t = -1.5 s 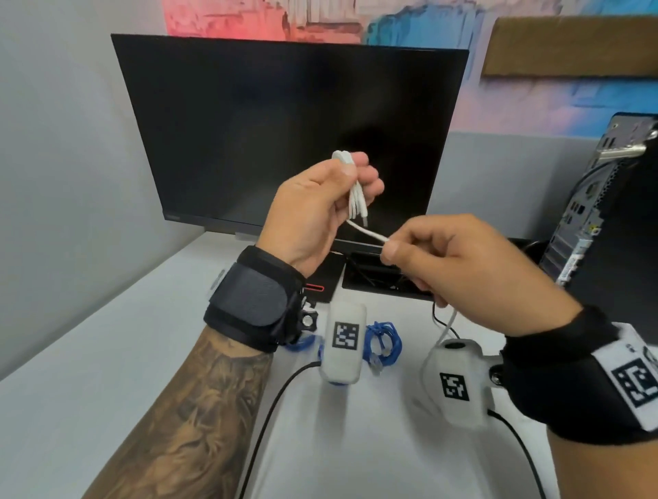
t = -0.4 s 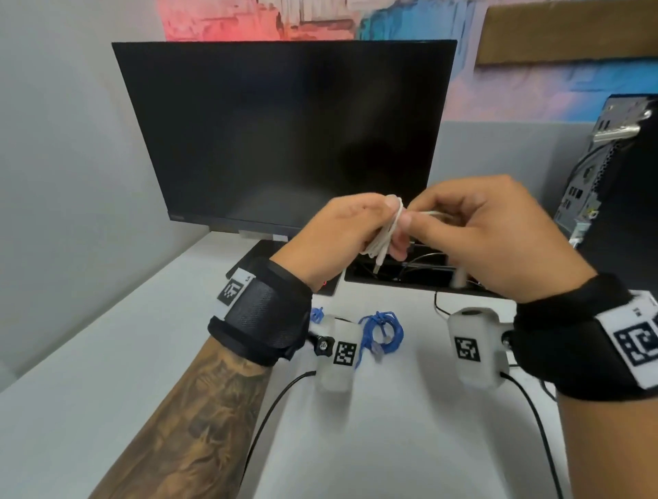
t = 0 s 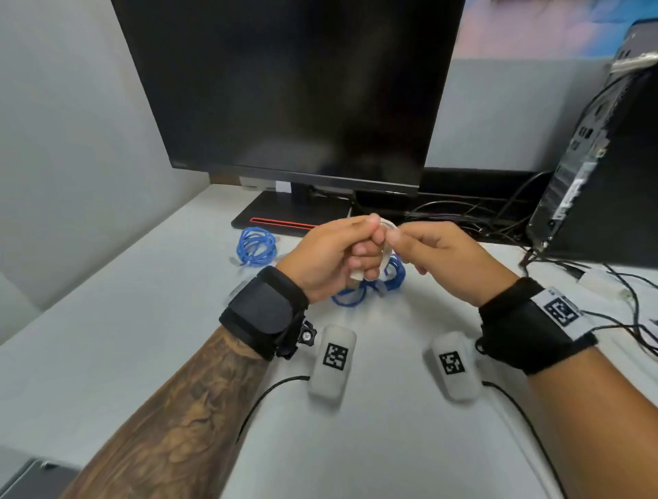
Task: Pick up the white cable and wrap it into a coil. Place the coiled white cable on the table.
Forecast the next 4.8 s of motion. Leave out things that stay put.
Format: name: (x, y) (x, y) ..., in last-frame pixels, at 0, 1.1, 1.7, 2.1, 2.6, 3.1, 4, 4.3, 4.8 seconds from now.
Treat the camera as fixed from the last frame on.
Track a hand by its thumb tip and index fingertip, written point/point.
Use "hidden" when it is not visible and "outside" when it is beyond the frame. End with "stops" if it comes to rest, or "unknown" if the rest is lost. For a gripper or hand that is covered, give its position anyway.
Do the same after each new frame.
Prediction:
white cable: (383, 245) (375, 248) (389, 262) (387, 257) (398, 273) (398, 279) (383, 253) (377, 254) (366, 257)
left hand: (377, 219)/(381, 244) (356, 220)/(364, 231) (372, 235)/(381, 244) (376, 235)/(389, 247) (391, 252)/(395, 255) (403, 257)/(399, 265) (375, 230)/(388, 239) (370, 232)/(383, 227) (373, 225)/(388, 219)
right hand: (387, 235)/(383, 254) (401, 228)/(391, 272) (408, 238)/(402, 238) (382, 259)/(381, 231) (402, 232)/(397, 242) (407, 227)/(403, 240) (407, 233)/(406, 225) (395, 239)/(388, 229) (373, 238)/(386, 233)

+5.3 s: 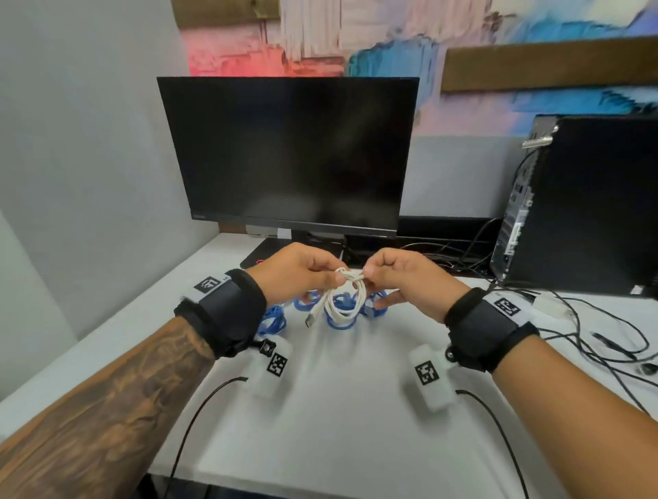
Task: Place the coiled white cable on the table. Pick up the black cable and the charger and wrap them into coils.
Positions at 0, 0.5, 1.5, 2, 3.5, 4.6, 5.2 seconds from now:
white cable: (343, 296) (316, 337) hidden hidden (326, 307) stops
white charger with black cable: (552, 306) (521, 293) (453, 265) (378, 281) (372, 215) (366, 229) (379, 199)
left hand: (344, 275)/(351, 275) (311, 319)/(313, 312) (435, 223)/(447, 242) (400, 222)/(413, 232) (342, 180)/(353, 171) (362, 188)/(375, 190) (342, 166)/(354, 159)
right hand: (363, 271)/(363, 276) (517, 283)/(517, 284) (432, 272)/(462, 262) (413, 234)/(400, 229) (383, 244)/(373, 251) (394, 205)/(395, 214) (383, 226)/(385, 235)

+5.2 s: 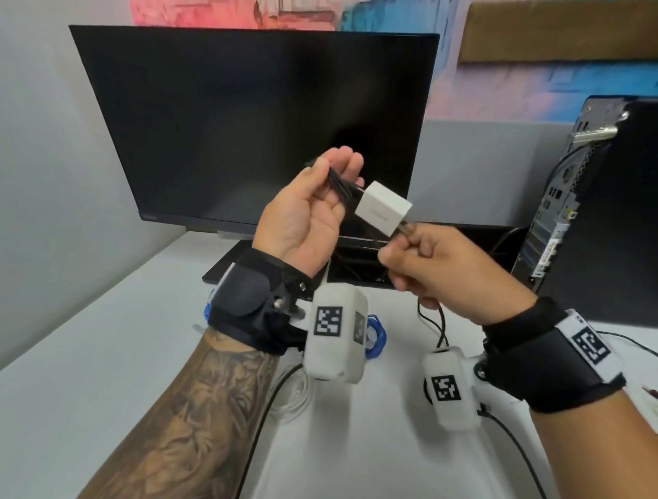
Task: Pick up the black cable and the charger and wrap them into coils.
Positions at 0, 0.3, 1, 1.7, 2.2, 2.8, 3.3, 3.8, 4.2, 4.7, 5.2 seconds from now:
white charger with black cable: (376, 205) (352, 209) (359, 205) (381, 267) (397, 261) (359, 280) (363, 277) (388, 271) (400, 264) (407, 259) (409, 264)
left hand: (325, 163)/(343, 153) (321, 172)/(332, 165) (307, 171)/(326, 163) (371, 169)/(383, 198) (382, 173)/(411, 197) (401, 215)/(401, 251) (397, 222)/(401, 226) (402, 199)/(405, 201) (403, 186)/(412, 190) (399, 205)/(409, 195) (397, 188)/(413, 195)
right hand: (382, 252)/(385, 265) (394, 245)/(389, 262) (373, 262)/(380, 276) (396, 228)/(391, 240) (404, 216)/(406, 234) (408, 223)/(386, 207) (418, 216)/(408, 211) (419, 201)/(420, 171) (428, 189)/(424, 187) (427, 199)/(432, 180) (425, 191)/(435, 179)

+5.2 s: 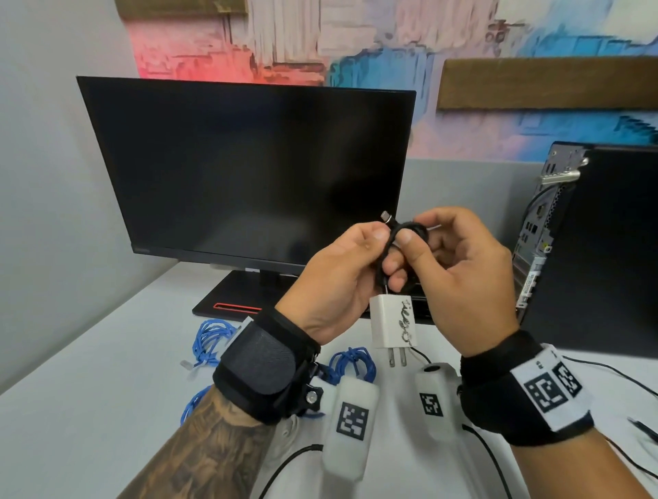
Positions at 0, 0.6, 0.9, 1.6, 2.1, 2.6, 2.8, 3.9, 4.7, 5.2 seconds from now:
white charger with black cable: (393, 301) (374, 318) (379, 299) (377, 313) (383, 307) (373, 292) (364, 297) (387, 341) (400, 375) (416, 424)
black USB cable: (620, 374) (620, 374) (620, 374) (620, 374) (620, 374) (620, 374) (620, 374) (620, 374) (654, 468) (573, 409)
left hand: (380, 230)/(395, 236) (397, 261)/(411, 266) (383, 237)/(392, 241) (378, 260)/(388, 252) (381, 258)/(386, 250) (376, 249)/(381, 240) (373, 247)/(378, 241) (399, 283)/(406, 280) (414, 333)/(397, 328) (533, 371)/(541, 384)
right hand: (405, 233)/(414, 222) (450, 210)/(442, 216) (406, 245)/(396, 244) (393, 260)/(399, 236) (398, 263)/(401, 241) (384, 271)/(383, 260) (381, 259)/(380, 261) (413, 266)/(403, 303) (587, 419)/(577, 409) (542, 301)/(535, 302)

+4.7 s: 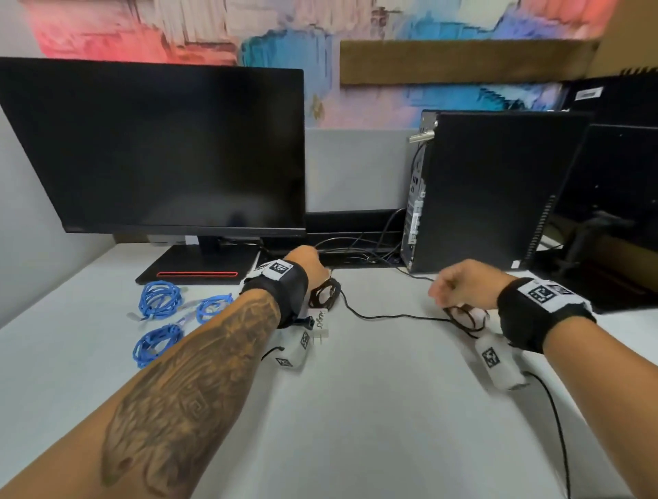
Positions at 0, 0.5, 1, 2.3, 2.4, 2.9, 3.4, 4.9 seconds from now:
black USB cable: (461, 317) (379, 266) (367, 282) (207, 385) (233, 305) (209, 335) (241, 428) (240, 302)
left hand: (329, 270)/(317, 269) (386, 266)/(392, 275) (358, 242)/(368, 249) (280, 286)/(283, 303) (257, 283)/(257, 311) (222, 276)/(231, 267) (269, 363)/(289, 389) (256, 284)/(270, 282)
right hand: (441, 306)/(434, 300) (391, 220)/(389, 223) (419, 316)/(416, 311) (277, 265)/(286, 269) (297, 245)/(307, 249) (270, 331)/(280, 340) (293, 353)/(293, 347) (278, 363)/(276, 379)

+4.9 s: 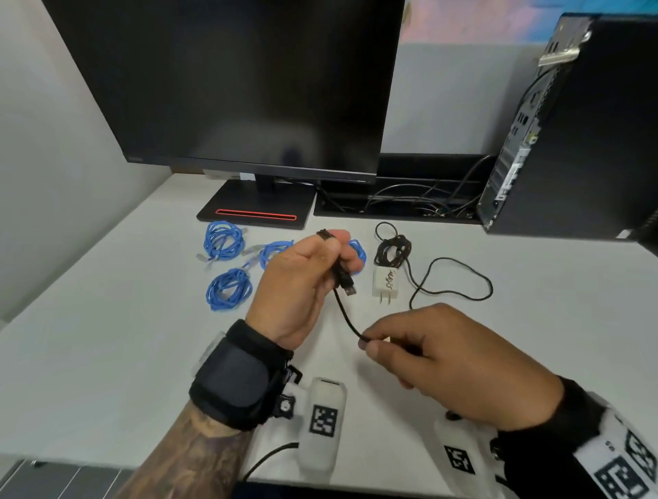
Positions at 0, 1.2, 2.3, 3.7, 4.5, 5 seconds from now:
black USB cable: (342, 283) (361, 296) (355, 247) (323, 240) (331, 277) (346, 261)
left hand: (336, 245)/(352, 244) (359, 277)/(380, 307) (337, 231)/(359, 250) (300, 204)/(328, 201) (330, 244)/(323, 281) (327, 223)/(339, 254)
right hand: (369, 342)/(363, 356) (394, 256)/(403, 257) (396, 243)/(401, 251) (355, 302)/(350, 314) (418, 238)/(413, 215) (356, 269)/(353, 262)

